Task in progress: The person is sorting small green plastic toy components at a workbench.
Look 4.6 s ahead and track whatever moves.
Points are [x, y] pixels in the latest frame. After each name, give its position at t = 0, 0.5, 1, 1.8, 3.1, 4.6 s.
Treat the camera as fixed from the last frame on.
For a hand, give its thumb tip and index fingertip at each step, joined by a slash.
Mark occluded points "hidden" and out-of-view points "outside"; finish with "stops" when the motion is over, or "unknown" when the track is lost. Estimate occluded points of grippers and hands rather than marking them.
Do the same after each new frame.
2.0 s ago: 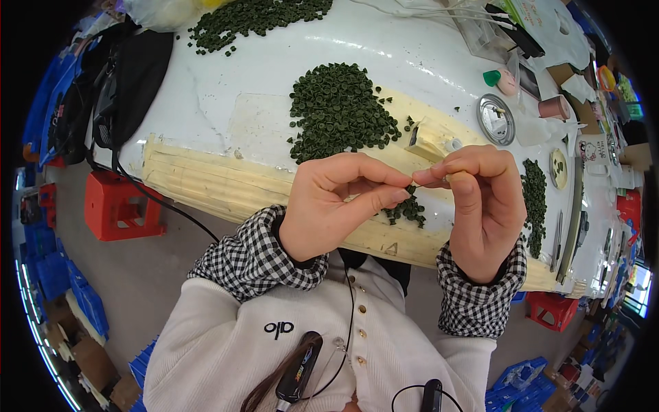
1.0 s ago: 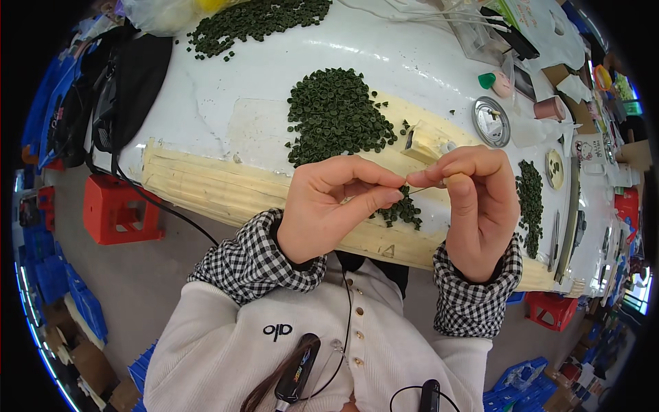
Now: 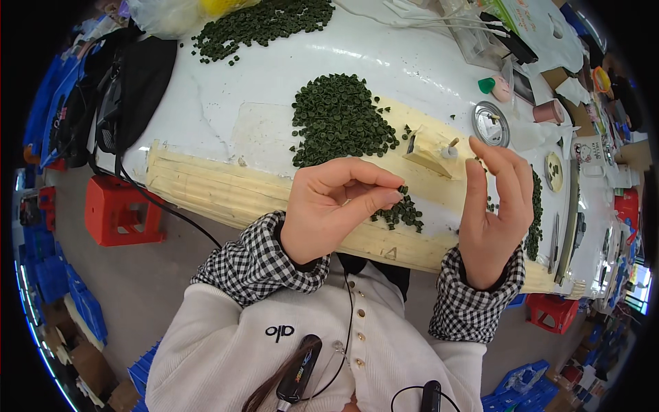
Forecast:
small green plastic cone: [403, 190] [404, 194] [377, 204] hidden hidden hidden
small green plastic cone: hidden hidden hidden hidden [343, 169] [407, 200]
left hand: [388, 199]/[394, 185] [387, 201]/[398, 190] [358, 202]/[370, 195] [336, 187]/[347, 178] [330, 175]/[336, 165] [396, 204]/[409, 190]
right hand: [473, 165]/[475, 147] [412, 225]/[411, 195] [489, 208]/[492, 202] [529, 210]/[530, 201] [463, 210]/[469, 207] [424, 216]/[427, 202]

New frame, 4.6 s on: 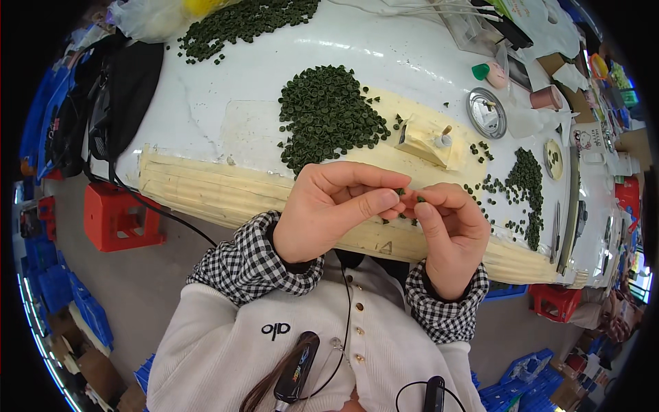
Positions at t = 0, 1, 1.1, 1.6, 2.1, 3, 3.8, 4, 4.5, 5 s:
needle glue applicator: [446, 132] [446, 132] [446, 132] [446, 132] [446, 132] [446, 132] [446, 132] [446, 132] [442, 133] [487, 171]
left hand: [388, 197]/[401, 181] [385, 210]/[396, 191] [385, 210]/[397, 193] [385, 206]/[396, 191] [384, 209]/[396, 196] [381, 203]/[394, 190] [382, 206]/[392, 193] [382, 204]/[390, 187] stops
right hand: [418, 208]/[421, 194] [407, 205]/[413, 191] [407, 205]/[413, 191] [405, 208]/[411, 192] [406, 218]/[407, 196] [403, 218]/[407, 196] [410, 214]/[406, 194] [435, 202]/[443, 178] [453, 135]/[459, 130] [500, 168]/[503, 163]

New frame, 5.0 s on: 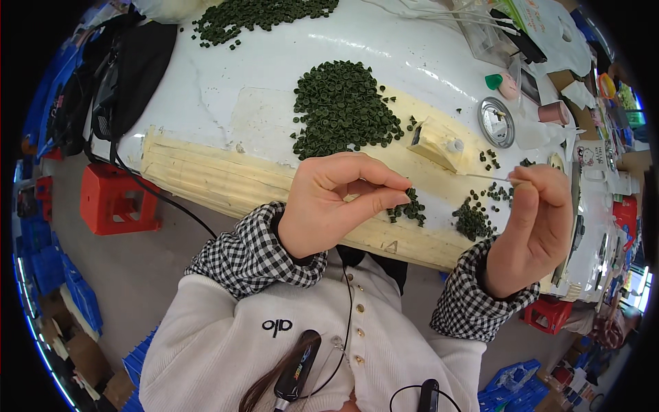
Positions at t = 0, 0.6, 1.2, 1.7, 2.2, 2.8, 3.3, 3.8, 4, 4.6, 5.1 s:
needle glue applicator: [501, 179] [442, 190] [486, 140] [464, 136] stops
small green plastic cone: [410, 192] [411, 194] [409, 193] [408, 187] [409, 193] [409, 194] [408, 193] [407, 195] [408, 197] [375, 193] hidden
left hand: [393, 202]/[404, 186] [393, 204]/[402, 186] [393, 202]/[402, 187] [391, 197]/[401, 181] [391, 200]/[402, 190] [390, 200]/[402, 189] [390, 202]/[400, 187] [389, 203]/[403, 190] [389, 203]/[404, 192] [359, 194]/[370, 185] [342, 161]/[341, 152]
right hand: [512, 177]/[514, 173] [458, 185]/[451, 179] [498, 141]/[498, 140] [455, 197]/[456, 168] [410, 220]/[413, 187] [412, 217]/[412, 185] [411, 222]/[416, 189] [417, 224]/[412, 193] [418, 225]/[413, 194] [463, 216]/[470, 211] [463, 213]/[470, 210]

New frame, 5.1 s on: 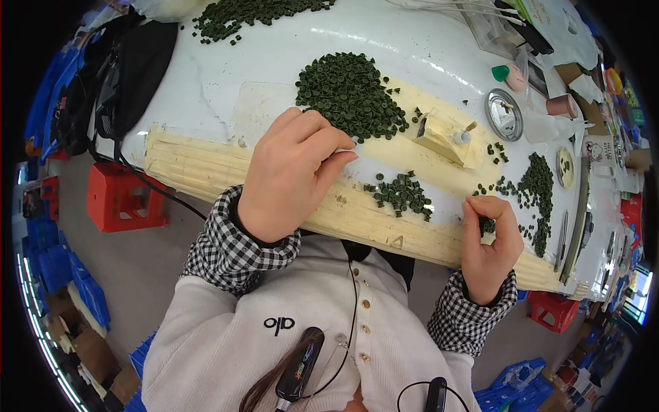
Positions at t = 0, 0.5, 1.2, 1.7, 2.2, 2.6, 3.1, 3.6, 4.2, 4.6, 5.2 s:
small green plastic cone: [354, 150] [396, 186] [416, 191] [415, 198] [418, 202] [419, 199] [416, 196] [413, 193] [409, 185] [412, 187] [412, 191]
left hand: [345, 154]/[343, 145] [381, 193]/[386, 180] [399, 195]/[416, 182] [398, 205]/[412, 190] [398, 209]/[412, 197] [398, 205]/[415, 194] [398, 206]/[415, 200] [397, 199]/[408, 184] [392, 193]/[404, 173] [390, 192]/[405, 179] [392, 195]/[407, 182]
right hand: [471, 207]/[477, 205] [442, 212]/[446, 199] [432, 204]/[430, 191] [420, 208]/[423, 196] [426, 203]/[419, 196] [430, 204]/[422, 197] [435, 208]/[421, 202] [428, 217]/[422, 194] [419, 219]/[416, 187] [418, 217]/[416, 188] [419, 223]/[416, 194]

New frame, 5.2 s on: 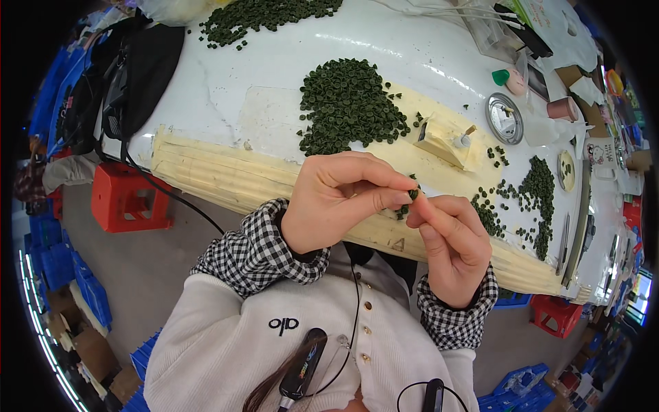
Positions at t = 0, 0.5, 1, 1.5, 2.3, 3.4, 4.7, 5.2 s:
needle glue applicator: [470, 131] [470, 131] [470, 131] [492, 170] [436, 184] [466, 132] stops
small green plastic cone: [413, 194] [410, 184] [407, 181] [410, 184] [413, 189] [406, 181] hidden hidden
left hand: [394, 198]/[408, 184] [389, 192]/[401, 176] [388, 190]/[400, 174] [391, 192]/[404, 177] [391, 195]/[406, 177] [388, 190]/[403, 172] [348, 172]/[356, 163] [357, 165]/[360, 154]
right hand: [420, 225]/[417, 196] [484, 163]/[485, 146] [484, 144]/[492, 128] [497, 162]/[506, 156] [444, 179]/[448, 172] [417, 214]/[414, 180] [462, 215]/[467, 205] [459, 213]/[464, 207]

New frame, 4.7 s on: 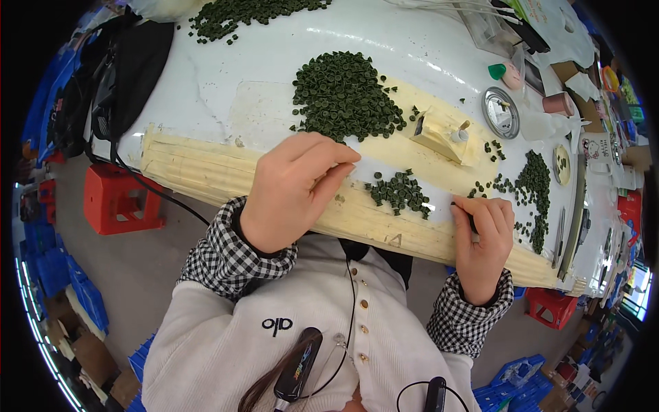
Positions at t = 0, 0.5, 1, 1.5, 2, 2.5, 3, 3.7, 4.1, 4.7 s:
small green plastic cone: hidden hidden [396, 186] [416, 198] [416, 196] [416, 198] [420, 194] [414, 186] stops
small green plastic cap: hidden hidden hidden [436, 201] [433, 186] [432, 186] [427, 194] hidden hidden hidden
left hand: [343, 169]/[351, 159] [352, 161]/[356, 150] [382, 192]/[396, 178] [399, 203]/[412, 189] [398, 202]/[415, 187] [399, 207]/[416, 186] [404, 195]/[415, 188] [400, 191]/[411, 181] [394, 198]/[412, 180] [399, 195]/[411, 178]
right hand: [458, 210]/[464, 200] [456, 208]/[461, 202] [451, 207]/[459, 200] [432, 213]/[438, 197] [434, 196]/[433, 184] [428, 196]/[432, 185] [426, 196]/[436, 190] [418, 208]/[421, 187] [416, 211]/[422, 187] [414, 212]/[422, 186]

